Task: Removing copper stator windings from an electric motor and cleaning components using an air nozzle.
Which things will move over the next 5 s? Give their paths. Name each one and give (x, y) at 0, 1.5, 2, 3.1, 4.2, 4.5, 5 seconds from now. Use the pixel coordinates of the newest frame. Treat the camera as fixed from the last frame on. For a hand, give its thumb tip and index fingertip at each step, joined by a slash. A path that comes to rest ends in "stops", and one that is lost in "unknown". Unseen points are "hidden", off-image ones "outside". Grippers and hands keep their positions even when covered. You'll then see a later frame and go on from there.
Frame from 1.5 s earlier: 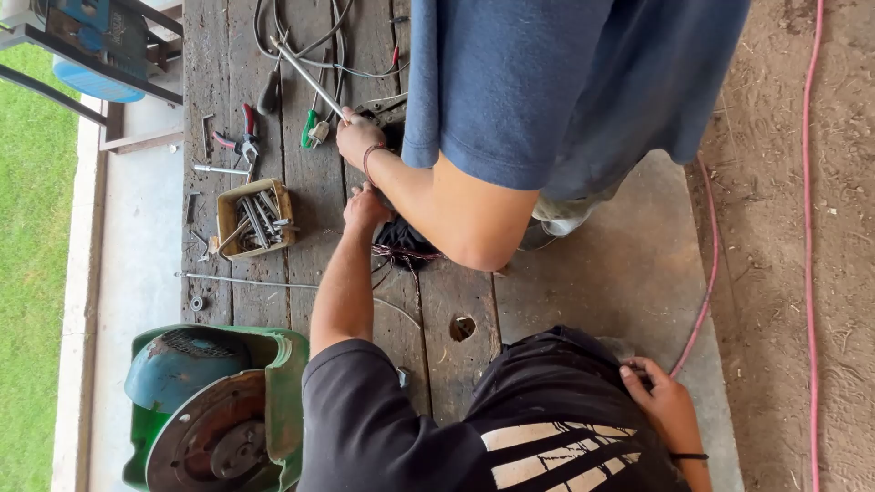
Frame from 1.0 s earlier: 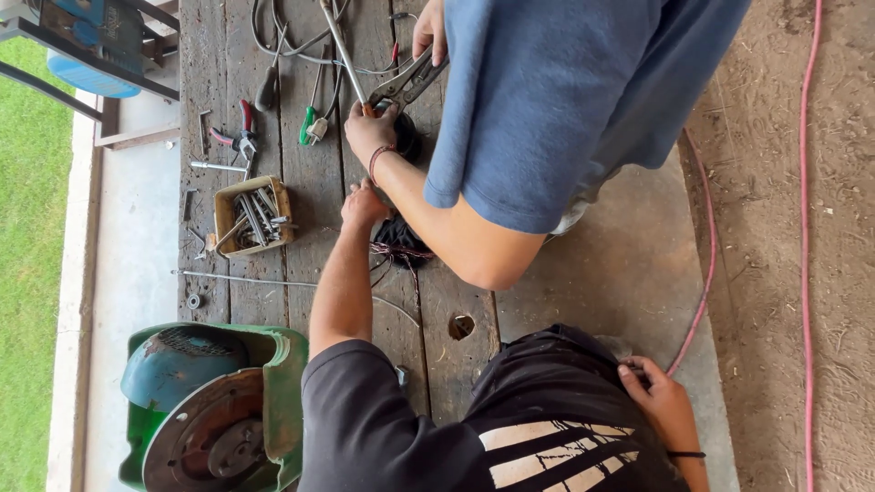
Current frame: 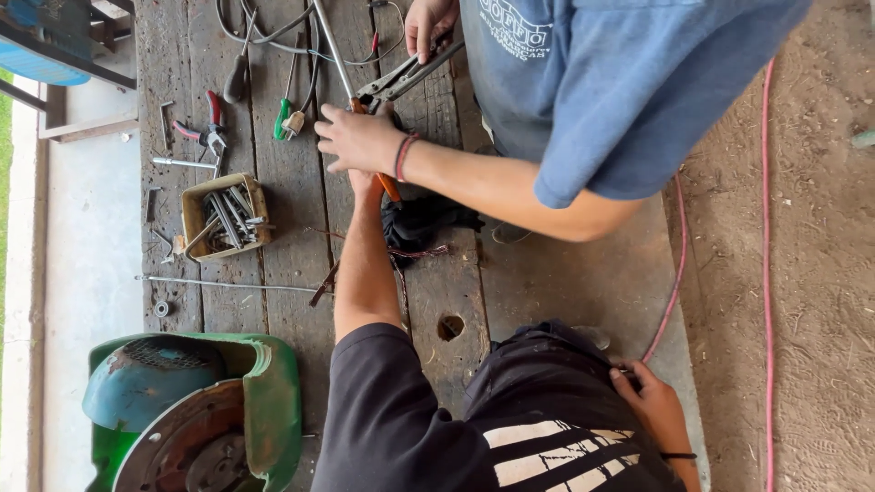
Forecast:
orange air spray gun with black canister and long metal nozzle: (377, 126) (683, 415) (712, 442) (702, 439) (740, 460) outside outside
left hand: (380, 128)/(359, 120) (633, 403)/(734, 395) (730, 293)/(754, 279) (707, 464)/(712, 443) (715, 450)/(746, 422) (777, 487)/(818, 466) (731, 467)/(736, 457)
right hand: (612, 375)/(613, 371) (730, 467)/(746, 451) outside (722, 476)/(711, 485) (742, 455)/(757, 443) outside outside

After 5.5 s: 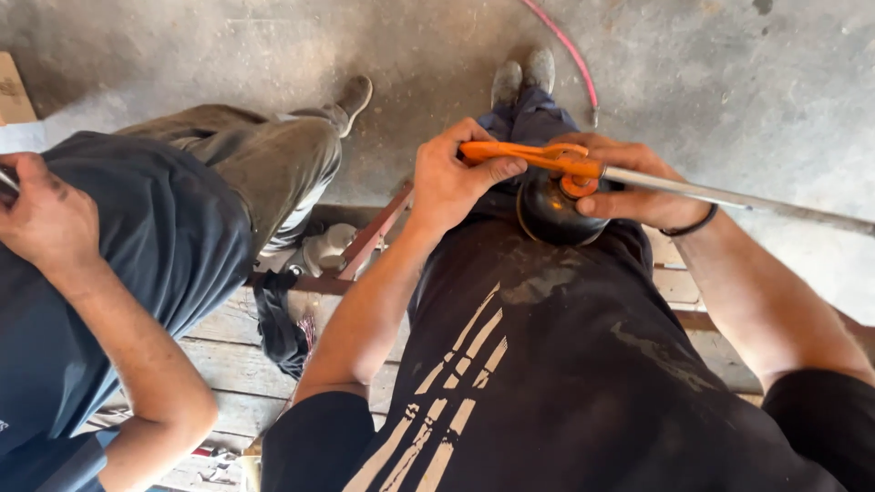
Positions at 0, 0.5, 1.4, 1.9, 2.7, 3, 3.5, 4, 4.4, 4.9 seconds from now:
orange air spray gun with black canister and long metal nozzle: (567, 189) (574, 202) (549, 201) (556, 183) (509, 199) (519, 190) (525, 193) (511, 200) (517, 194) (523, 162)
left hand: (524, 161)/(496, 150) (533, 171)/(523, 137) (504, 134)/(482, 131) (495, 164)/(476, 152) (462, 187)/(453, 176) (465, 181)/(456, 175) (503, 269)/(494, 218) (447, 220)/(456, 191) (440, 196)/(449, 166) (453, 111)/(417, 74)
right hand: (573, 208)/(560, 175) (589, 241)/(544, 200) (561, 215)/(541, 184) (561, 197)/(564, 149) (535, 213)/(524, 186) (517, 205)/(510, 155) (528, 204)/(527, 157) (525, 214)/(530, 176) (544, 215)/(526, 182) (530, 176)/(537, 136)

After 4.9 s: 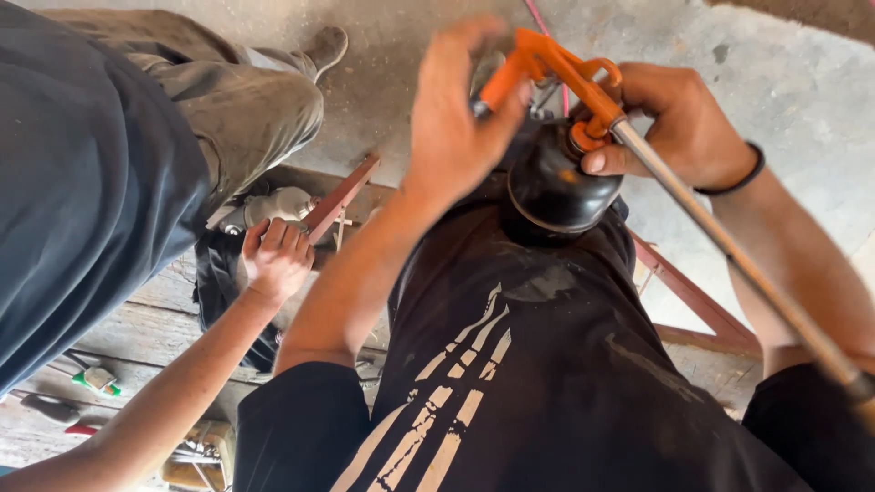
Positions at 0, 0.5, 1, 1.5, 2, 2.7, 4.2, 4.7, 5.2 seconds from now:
orange air spray gun with black canister and long metal nozzle: (577, 150) (585, 151) (621, 185) (612, 198) (613, 201) (631, 200) (607, 225) (579, 236) (571, 220)
left hand: (522, 79)/(498, 25) (597, 143)/(609, 120) (609, 197)/(646, 160) (616, 206)/(630, 177) (622, 200)/(646, 160) (570, 224)/(641, 142) (579, 161)/(570, 77) (566, 180)/(546, 130) (551, 174)/(519, 127)
right hand: (585, 166)/(595, 126) (600, 129)/(638, 90) (657, 166)/(633, 110) (611, 198)/(648, 141) (587, 157)/(658, 145) (675, 158)/(684, 150) (608, 269)/(619, 230) (585, 281)/(580, 246) (572, 255)/(581, 222)

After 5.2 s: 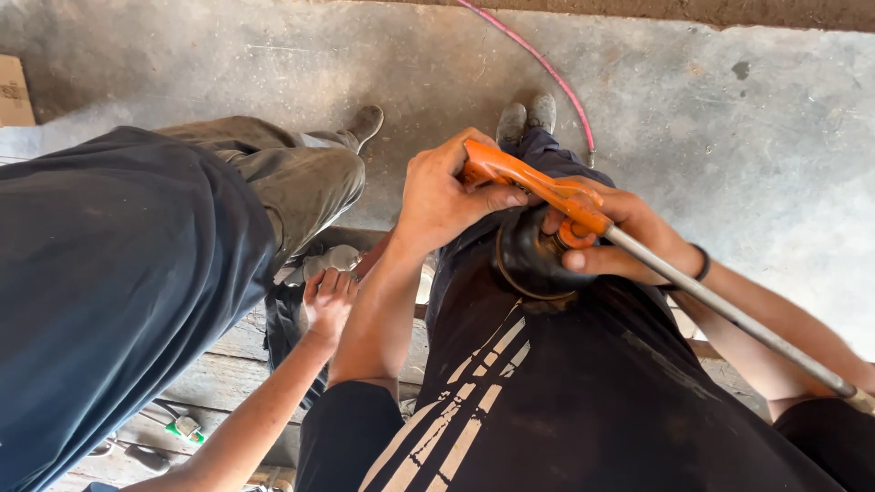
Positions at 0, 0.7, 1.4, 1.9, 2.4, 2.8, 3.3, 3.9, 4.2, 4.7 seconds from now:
orange air spray gun with black canister and long metal nozzle: (561, 235) (574, 115) (754, 7) outside outside outside outside outside outside outside
left hand: (534, 199)/(504, 165) (476, 157)/(445, 90) (421, 213)/(541, 118) (538, 74)/(526, 1) outside outside outside outside outside outside
right hand: (568, 266)/(572, 237) (579, 223)/(618, 113) (709, 182)/outside unknown

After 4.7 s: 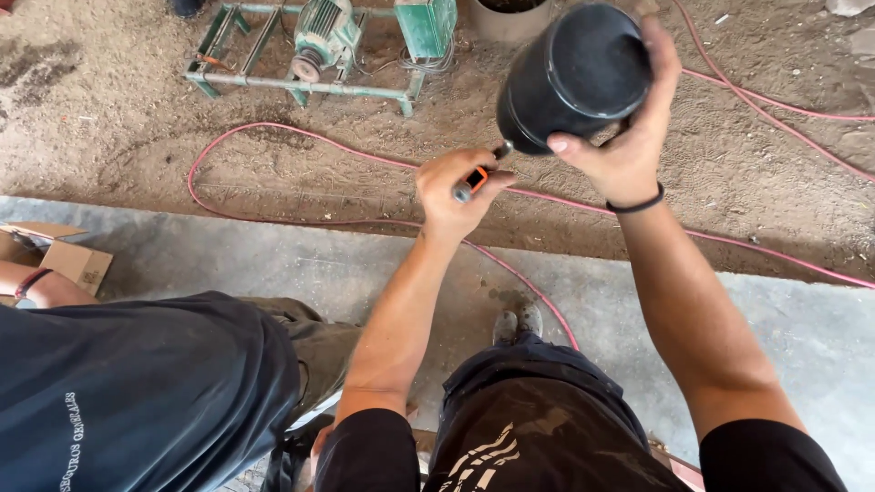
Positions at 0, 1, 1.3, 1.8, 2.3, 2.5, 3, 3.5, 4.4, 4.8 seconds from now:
orange air spray gun with black canister and long metal nozzle: (554, 93) (559, 250) (567, 259) (567, 285) (552, 369) (547, 396) (546, 392) (556, 367) (458, 215) (368, 203)
left hand: (514, 178)/(496, 167) (498, 246)/(501, 237) (510, 253)/(513, 240) (513, 277)/(518, 258) (510, 332)/(512, 313) (509, 355)/(509, 325) (503, 360)/(503, 339) (497, 349)/(483, 355) (422, 242)/(427, 261) (357, 229)/(360, 240)
right hand: (556, 146)/(651, 29) (587, 313)/(652, 255) (578, 325)/(658, 263) (603, 299)/(587, 222) (557, 363)/(532, 331) (546, 386)/(530, 352) (533, 373)/(526, 343) (551, 355)/(532, 294) (616, 361)/(625, 356) (611, 373)/(609, 370)

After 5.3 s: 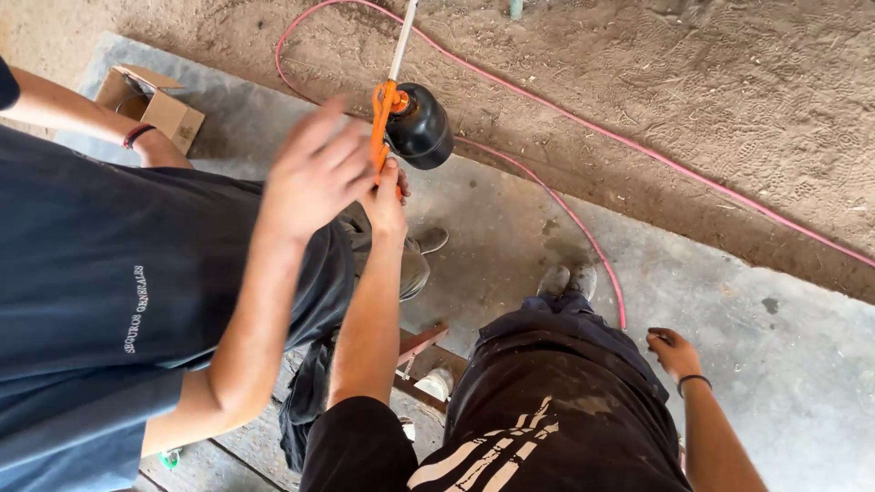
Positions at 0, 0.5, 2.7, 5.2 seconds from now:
orange air spray gun with black canister and long metal nozzle: (403, 112) (392, 71) (58, 141) (58, 141)
left hand: (394, 162)/(394, 166) (372, 104)/(389, 86) (509, 321)/(497, 314) (511, 311)/(508, 308)
right hand: (648, 336)/(646, 334) (649, 361)/(649, 359) unknown

